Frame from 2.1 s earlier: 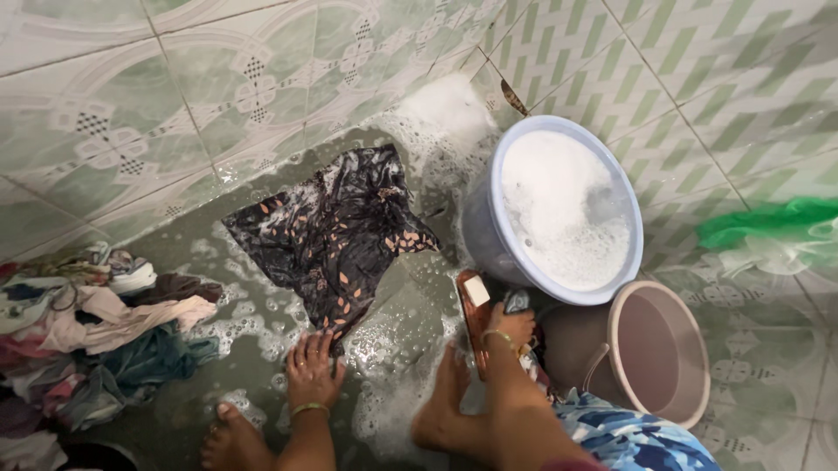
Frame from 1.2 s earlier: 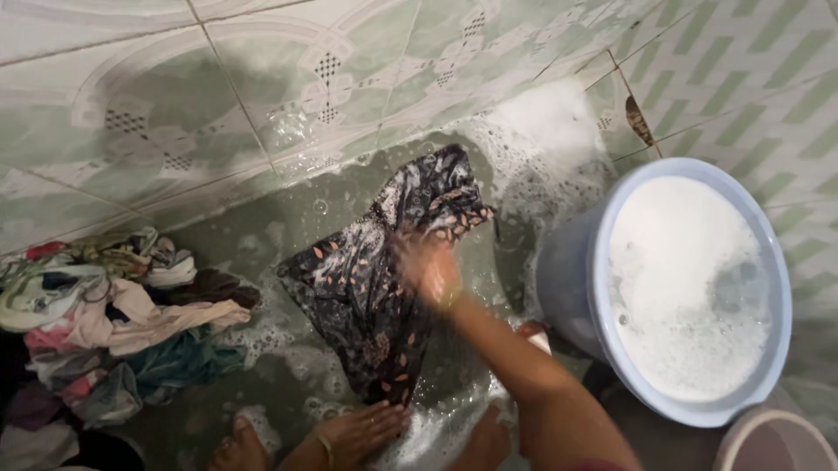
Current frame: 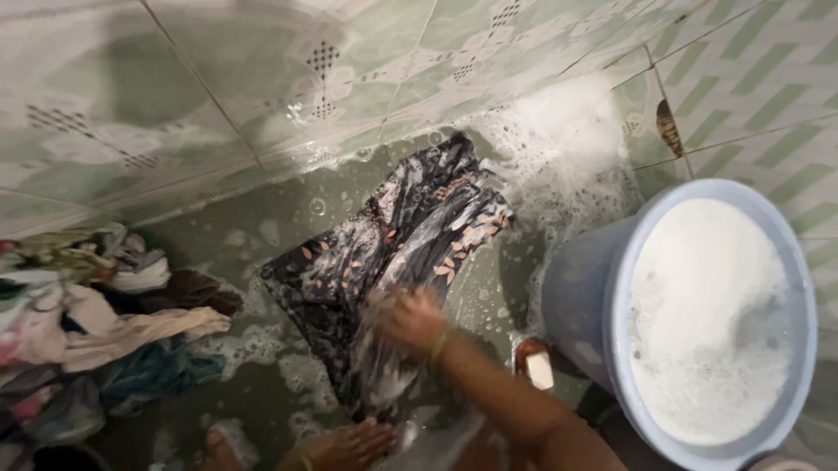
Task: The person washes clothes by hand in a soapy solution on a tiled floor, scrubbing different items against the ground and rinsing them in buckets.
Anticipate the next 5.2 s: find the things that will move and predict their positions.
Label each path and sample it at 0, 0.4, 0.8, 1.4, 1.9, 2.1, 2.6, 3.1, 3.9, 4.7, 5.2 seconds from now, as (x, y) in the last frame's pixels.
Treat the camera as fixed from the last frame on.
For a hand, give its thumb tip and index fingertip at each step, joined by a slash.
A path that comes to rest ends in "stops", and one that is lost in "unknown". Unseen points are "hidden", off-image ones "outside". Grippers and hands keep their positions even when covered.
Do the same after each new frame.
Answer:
dark leaf-print garment: (390, 264) (385, 265) (383, 256) (391, 258) (386, 291) (398, 264) (388, 324) (381, 317) (378, 331) outside outside
grey oval scrub brush: (388, 311) (375, 294) (361, 276) (401, 227) (436, 184) (474, 297) (444, 268) hidden hidden (383, 385) (420, 398)
left hand: (369, 466)/(391, 445) (371, 468)/(392, 446) outside/(391, 445) outside/(391, 445) (370, 393)/(381, 325) (382, 311)/(379, 258) (368, 444)/(365, 431) (357, 452)/(363, 442) (361, 459)/(361, 446) (316, 387)/(316, 378) (318, 466)/(322, 457)
right hand: (385, 345)/(371, 321) (326, 452)/(300, 447) (353, 293)/(344, 267) (322, 381)/(310, 355) (419, 191)/(446, 162) (460, 299)/(486, 290) (431, 277)/(449, 271) (391, 280)/(391, 251) (349, 233)/(363, 216) (361, 400)/(383, 371) (571, 349)/(614, 325)

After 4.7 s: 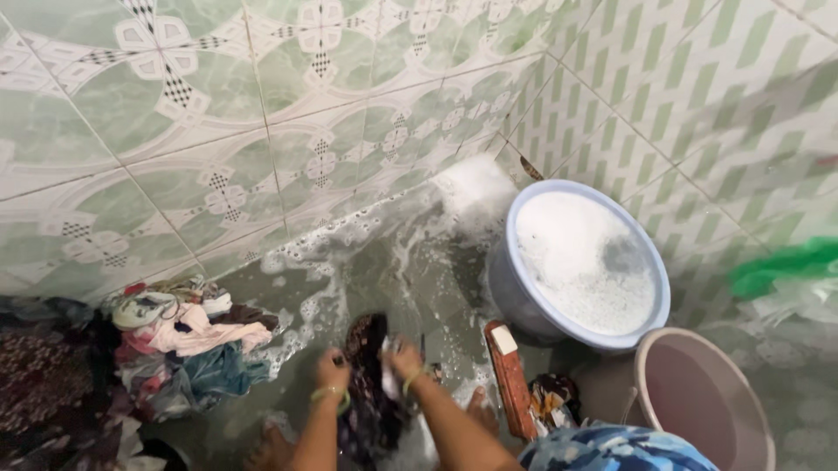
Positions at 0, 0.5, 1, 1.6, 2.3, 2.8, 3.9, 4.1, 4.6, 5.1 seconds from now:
dark leaf-print garment: (369, 382) (389, 267) (413, 272) (413, 272) (383, 263) (358, 232) (363, 242) (353, 233) (351, 227) (352, 218)
grey oval scrub brush: (393, 360) (422, 364) (450, 369) (450, 369) (420, 331) hidden hidden (435, 233) (412, 223) (378, 213)
left hand: (346, 351)/(344, 346) (355, 340)/(356, 331) (377, 368)/(378, 362) (421, 237)/(425, 241) (372, 402)/(383, 375) (378, 410)/(388, 363) (370, 420)/(382, 370) stops
right hand: (377, 352)/(389, 338) (478, 256)/(501, 245) (505, 272)/(517, 261) (442, 233)/(434, 244) (414, 333)/(428, 302) (377, 306)/(366, 286) (394, 320)/(383, 311) (420, 233)/(425, 218) (394, 226)/(396, 207) (359, 218)/(360, 201)

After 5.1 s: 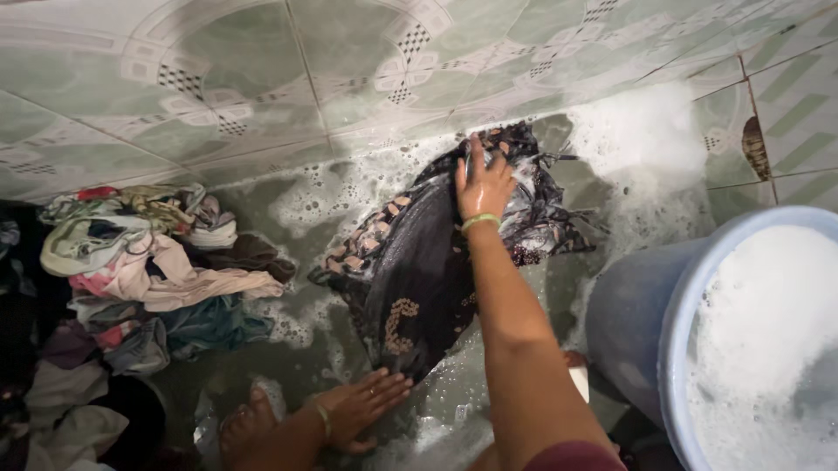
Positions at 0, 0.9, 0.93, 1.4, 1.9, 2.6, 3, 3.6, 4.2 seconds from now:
dark leaf-print garment: (432, 255) (454, 245) (457, 245) (507, 211) (431, 303) (416, 314) (423, 305) (426, 313) (235, 368)
grey oval scrub brush: (479, 170) (536, 299) (535, 299) (538, 302) (450, 345) (455, 241) (458, 186) (515, 398) (525, 429)
left hand: (372, 445)/(404, 388) (390, 431)/(411, 370) (401, 414)/(409, 351) (464, 262)/(471, 230) (400, 416)/(403, 400) (396, 418)/(395, 403) (399, 429)/(404, 402) (396, 396)/(413, 372) (234, 410)/(254, 363)
right hand: (446, 171)/(458, 145) (523, 292)/(554, 289) (523, 294)/(555, 291) (524, 300)/(561, 294) (440, 379)/(428, 342) (449, 242)/(446, 209) (469, 168)/(490, 148) (492, 410)/(551, 397) outside

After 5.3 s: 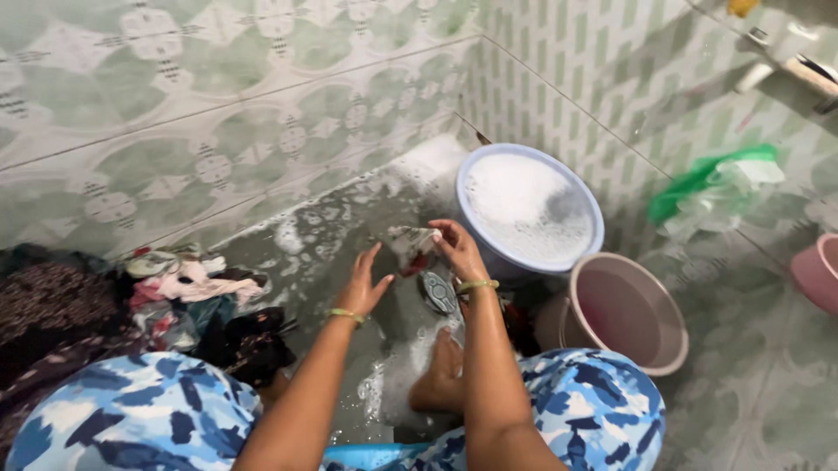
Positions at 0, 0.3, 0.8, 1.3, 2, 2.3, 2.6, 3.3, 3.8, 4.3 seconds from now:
white soap bar: (467, 281) (467, 281) (467, 281) (467, 281) (467, 281) (467, 281) (467, 281) (466, 278) (366, 283) (366, 283)
white, grey and pink patchwork cloth: (414, 247) (368, 278) (362, 293) (371, 312) (345, 229) (355, 243) (359, 250) (354, 244) (345, 247) (342, 247)
left hand: (391, 279)/(380, 250) (372, 274)/(367, 251) (361, 281)/(362, 276) (346, 286)/(343, 279) (288, 226)/(292, 219) (360, 304)/(363, 288) (351, 328)/(352, 309) (357, 324)/(341, 302) (353, 333)/(340, 309) (352, 333)/(339, 310)
right hand: (434, 238)/(432, 227) (384, 256)/(379, 235) (374, 274)/(372, 249) (399, 305)/(407, 292) (408, 207)/(414, 207) (439, 242)/(438, 232) (457, 269)/(480, 268) (454, 270)/(472, 266) (456, 196)/(457, 191) (373, 259)/(373, 254)

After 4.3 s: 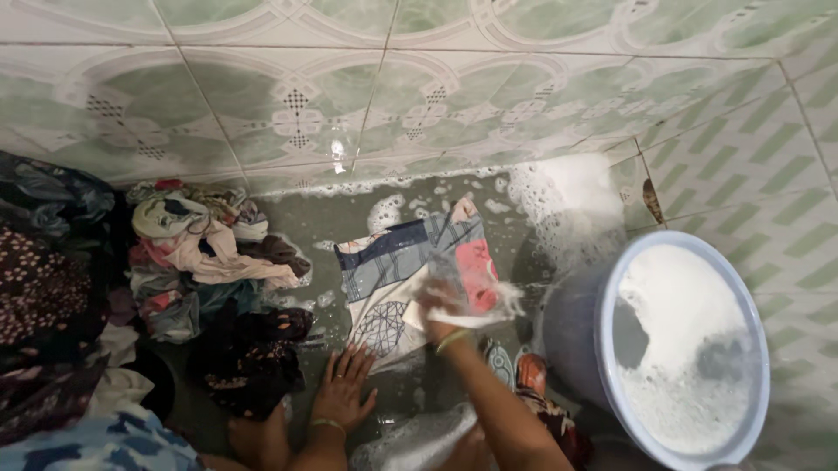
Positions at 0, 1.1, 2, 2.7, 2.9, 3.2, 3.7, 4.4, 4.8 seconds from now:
white soap bar: (415, 314) (433, 265) hidden (395, 260) (404, 249) (423, 226) (448, 226) (381, 293) (397, 279)
white, grey and pink patchwork cloth: (412, 277) (396, 278) (384, 288) (390, 288) (401, 276) (394, 278) (397, 276) (408, 268) (397, 282)
left hand: (375, 393)/(372, 353) (369, 390)/(363, 354) (367, 387)/(355, 347) stops
right hand: (439, 301)/(442, 293) (413, 272)/(417, 261) (441, 270)/(446, 266) (382, 270)/(389, 249) (367, 271)/(368, 266) (412, 230)/(415, 220) (423, 235)/(441, 214) (382, 290)/(383, 261) (393, 281)/(406, 251)

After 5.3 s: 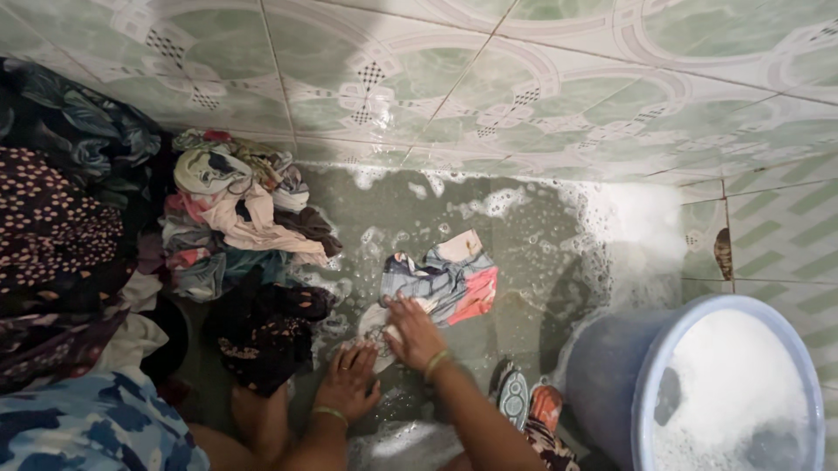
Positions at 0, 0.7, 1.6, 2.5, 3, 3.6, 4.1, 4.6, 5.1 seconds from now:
white soap bar: (393, 335) (472, 263) (504, 253) (505, 313) (506, 356) (484, 354) (419, 308) (443, 282) (466, 256)
white, grey and pink patchwork cloth: (436, 288) (432, 298) (431, 300) (399, 428) (409, 386) (449, 311) (446, 298) (448, 276) (441, 281)
left hand: (379, 385)/(375, 348) (378, 389)/(374, 351) (375, 393)/(372, 353) (432, 395)/(430, 383) (359, 306)/(363, 289) (405, 385)/(407, 363) (372, 382)/(376, 350) (375, 374)/(380, 341) (375, 373)/(378, 341)
right hand: (398, 326)/(409, 293) (463, 261)/(488, 248) (483, 254)/(521, 237) (426, 402)/(434, 371) (504, 365)/(507, 353) (466, 362)/(484, 345) (714, 432)/(751, 450) (418, 300)/(408, 276) (459, 257)/(471, 246)

